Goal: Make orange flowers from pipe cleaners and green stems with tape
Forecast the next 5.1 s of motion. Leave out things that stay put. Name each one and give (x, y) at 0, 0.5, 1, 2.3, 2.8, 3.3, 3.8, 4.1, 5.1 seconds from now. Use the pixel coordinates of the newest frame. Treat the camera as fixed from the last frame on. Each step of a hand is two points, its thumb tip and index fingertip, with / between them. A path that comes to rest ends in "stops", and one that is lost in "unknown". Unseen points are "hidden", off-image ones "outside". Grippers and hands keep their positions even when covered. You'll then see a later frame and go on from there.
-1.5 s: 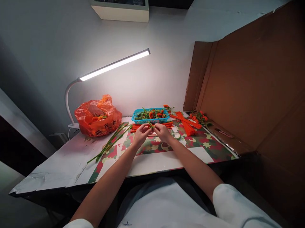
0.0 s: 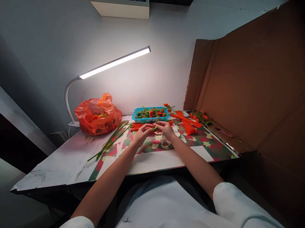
right hand: (153, 124)/(154, 125) (154, 124)/(156, 126) (153, 125)/(155, 127) (154, 124)/(155, 127) (152, 127)/(153, 128) (154, 124)/(155, 126) (153, 127)/(153, 123) (152, 128)/(151, 129) (153, 128)/(157, 132)

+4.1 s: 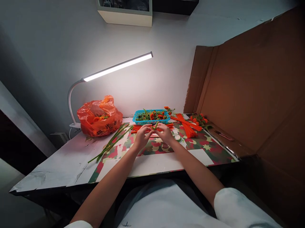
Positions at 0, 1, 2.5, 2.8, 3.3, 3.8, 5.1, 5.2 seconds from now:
right hand: (152, 131)/(151, 131) (154, 130)/(158, 135) (155, 129)/(156, 132) (154, 130)/(154, 134) (155, 128)/(154, 132) (155, 131)/(156, 133) (155, 128)/(157, 131) (154, 127)/(157, 129)

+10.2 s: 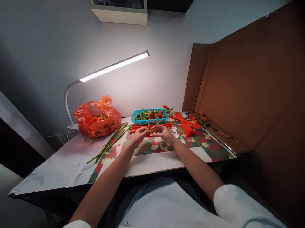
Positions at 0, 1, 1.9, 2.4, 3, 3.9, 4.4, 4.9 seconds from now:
green stem with small orange flower: (154, 128) (152, 143) (154, 132) (155, 133) (153, 129) (156, 128) (155, 129) (153, 130)
left hand: (150, 132)/(149, 133) (152, 138)/(149, 139) (151, 133)/(152, 134) (154, 136)/(152, 137) (149, 130)/(148, 131) (154, 133)/(153, 130) (155, 136)/(153, 135) (156, 135)/(152, 136)
right hand: (152, 134)/(152, 131) (148, 142)/(147, 143) (151, 131)/(152, 134) (154, 131)/(157, 134) (154, 127)/(156, 131) (155, 128)/(155, 131) stops

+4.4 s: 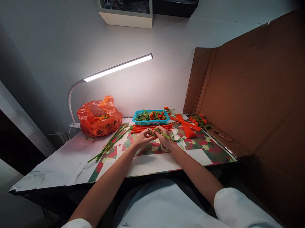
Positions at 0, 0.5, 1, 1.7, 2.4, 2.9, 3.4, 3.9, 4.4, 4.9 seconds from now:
green stem with small orange flower: (156, 130) (155, 131) (154, 132) (150, 132) (152, 133) stops
left hand: (156, 137)/(154, 136) (157, 136)/(153, 137) (154, 134)/(151, 134) (151, 132)/(150, 134) (150, 135)/(150, 135) (152, 136)/(152, 137) (154, 138)/(153, 139) (151, 136)/(150, 137) (151, 137)/(150, 138) (152, 140)/(151, 141)
right hand: (155, 130)/(155, 133) (155, 130)/(156, 134) (157, 130)/(159, 134) (153, 133)/(149, 133) (154, 134)/(154, 137) (154, 134)/(152, 137) (154, 135)/(153, 137) (155, 134)/(154, 137) (156, 136)/(154, 137) (159, 132)/(160, 136)

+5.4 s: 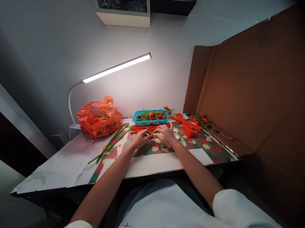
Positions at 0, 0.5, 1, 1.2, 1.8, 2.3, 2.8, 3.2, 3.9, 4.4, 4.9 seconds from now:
green stem with small orange flower: (151, 133) (151, 132) (151, 133) (151, 133) (152, 134) (152, 132) (153, 132) (153, 130) (153, 127) (150, 126) (147, 129)
left hand: (153, 136)/(151, 136) (153, 134)/(151, 137) (152, 136)/(153, 136) (152, 136)/(153, 136) (153, 136)/(153, 135) (152, 133)/(152, 132) (153, 135)/(153, 134) (153, 134)/(153, 132) (152, 132)/(150, 129) stops
right hand: (155, 133)/(154, 133) (153, 137)/(152, 139) (153, 137)/(153, 139) (153, 138)/(153, 139) (154, 137)/(152, 139) (154, 134)/(156, 135) (154, 133)/(155, 135) (154, 132)/(154, 131) (152, 132)/(153, 131) (151, 133)/(151, 132) (152, 133)/(151, 133)

